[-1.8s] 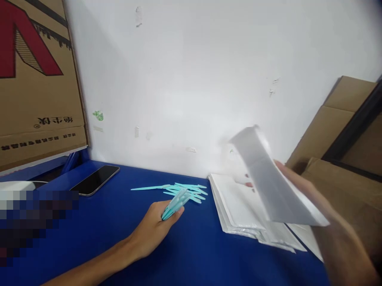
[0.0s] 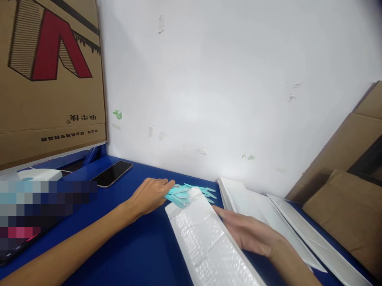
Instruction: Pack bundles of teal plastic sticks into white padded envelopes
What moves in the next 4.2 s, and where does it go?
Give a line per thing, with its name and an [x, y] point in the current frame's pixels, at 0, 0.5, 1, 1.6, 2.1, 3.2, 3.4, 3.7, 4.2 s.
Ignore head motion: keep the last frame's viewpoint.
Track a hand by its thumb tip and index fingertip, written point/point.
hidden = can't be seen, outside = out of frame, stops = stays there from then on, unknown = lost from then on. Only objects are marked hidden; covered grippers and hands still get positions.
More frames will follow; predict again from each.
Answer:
bundle of teal plastic sticks: [173, 195] [173, 200] [172, 200] [172, 202] [172, 207] [169, 217] [171, 212] [171, 212] [172, 206]
white padded envelope: [212, 250] [208, 254] [212, 253] [217, 254] [213, 250] [201, 259] [202, 260] [204, 259] [200, 256]
left hand: [167, 189]/[167, 192] [162, 191]/[170, 193] [163, 194]/[169, 194] [161, 198]/[167, 197] [169, 202]/[166, 202] [166, 210]/[176, 207] [166, 208]/[169, 202] [165, 205]/[174, 207] [169, 200]/[171, 198]
right hand: [221, 213]/[201, 208] [214, 228]/[200, 211] [213, 221]/[197, 215] [209, 216]/[197, 214] [209, 215]/[198, 211] [196, 220]/[187, 222] stops

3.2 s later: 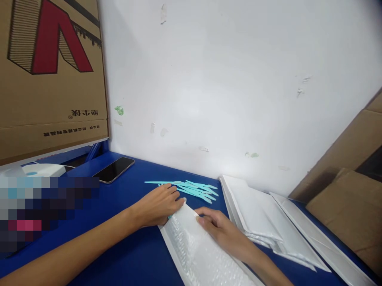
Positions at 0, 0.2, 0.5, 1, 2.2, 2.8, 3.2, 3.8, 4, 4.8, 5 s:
bundle of teal plastic sticks: [171, 213] [172, 208] [173, 208] [173, 202] [175, 193] [194, 177] [193, 175] [194, 176] [194, 177] hidden hidden
white padded envelope: [203, 256] [203, 256] [205, 255] [201, 252] [202, 243] [205, 235] [201, 234] [200, 234] [200, 234] [187, 205] [186, 207]
left hand: [168, 207]/[177, 204] [168, 205]/[170, 199] [167, 201]/[175, 204] [170, 196]/[173, 195] [151, 185]/[172, 177] [187, 193]/[199, 206] [200, 216]/[198, 202] [199, 213]/[199, 201] [199, 213]/[199, 200] [186, 191]/[189, 175] [187, 192]/[189, 177]
right hand: [198, 217]/[189, 219] [197, 216]/[189, 219] [198, 215]/[189, 218] [197, 214]/[189, 216] [204, 205]/[195, 204] [217, 198]/[212, 191] [211, 199]/[205, 194] [208, 201]/[202, 195] [208, 201]/[202, 194] [195, 221]/[189, 206] [198, 218]/[190, 209]

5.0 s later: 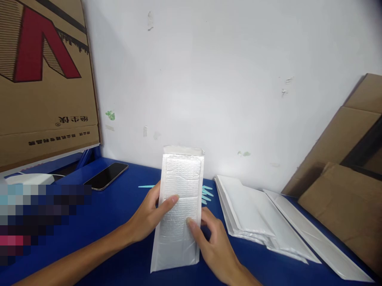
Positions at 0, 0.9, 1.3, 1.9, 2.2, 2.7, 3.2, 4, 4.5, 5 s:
white padded envelope: [178, 210] [186, 246] [183, 245] [181, 250] [181, 251] [180, 251] [181, 251] [362, 247] [305, 217] [277, 222]
left hand: [178, 195]/[181, 179] [185, 201]/[188, 210] [183, 199]/[184, 195] [174, 198]/[180, 201] [183, 199]/[184, 201] [184, 201]/[183, 205] [183, 204]/[182, 210] [182, 205]/[190, 211] [183, 207]/[189, 215] [185, 210]/[191, 220]
right hand: [190, 220]/[183, 211] [205, 200]/[199, 198] [206, 199]/[199, 195] [206, 201]/[197, 208] [198, 206]/[198, 201] [197, 206]/[194, 200] [206, 218]/[196, 205] outside/[322, 181] [267, 172]/[265, 170] [251, 184]/[253, 180]

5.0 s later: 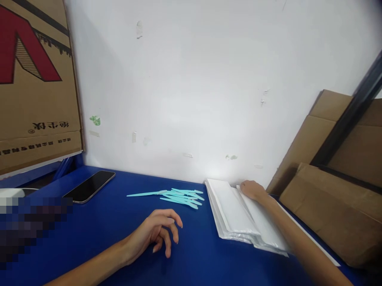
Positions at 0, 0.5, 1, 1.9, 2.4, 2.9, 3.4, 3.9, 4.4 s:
bundle of teal plastic sticks: [178, 196] [178, 196] [178, 196] [180, 197] [186, 196] [188, 195] [180, 171] [169, 192] [167, 195]
left hand: [176, 218]/[182, 227] [177, 220]/[182, 230] [167, 209]/[171, 214] [168, 195]/[172, 199] [179, 205]/[186, 186] [184, 203]/[183, 196] [181, 184]/[184, 184] [174, 198]/[171, 201] [176, 194]/[168, 210]
right hand: [239, 186]/[240, 182] [237, 186]/[238, 182] [282, 194]/[273, 195] [286, 198]/[278, 200] [284, 198]/[276, 200] [281, 199]/[274, 201] [282, 178]/[269, 176] [174, 177]/[166, 163] [176, 178]/[166, 183]

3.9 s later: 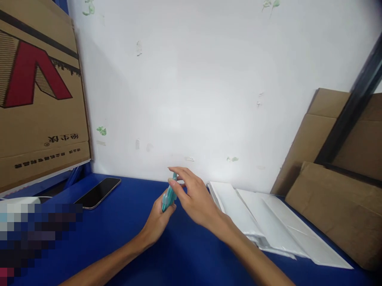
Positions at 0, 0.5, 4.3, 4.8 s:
bundle of teal plastic sticks: [169, 195] [169, 198] [157, 203] [158, 205]
white padded envelope: [301, 230] [301, 230] [208, 237] [209, 247]
left hand: [176, 201]/[173, 204] [178, 197]/[171, 213] [158, 194]/[153, 199] [153, 198]/[151, 201]
right hand: [174, 180]/[167, 167] [176, 182]/[168, 187] [202, 206]/[185, 264] [206, 216]/[185, 243]

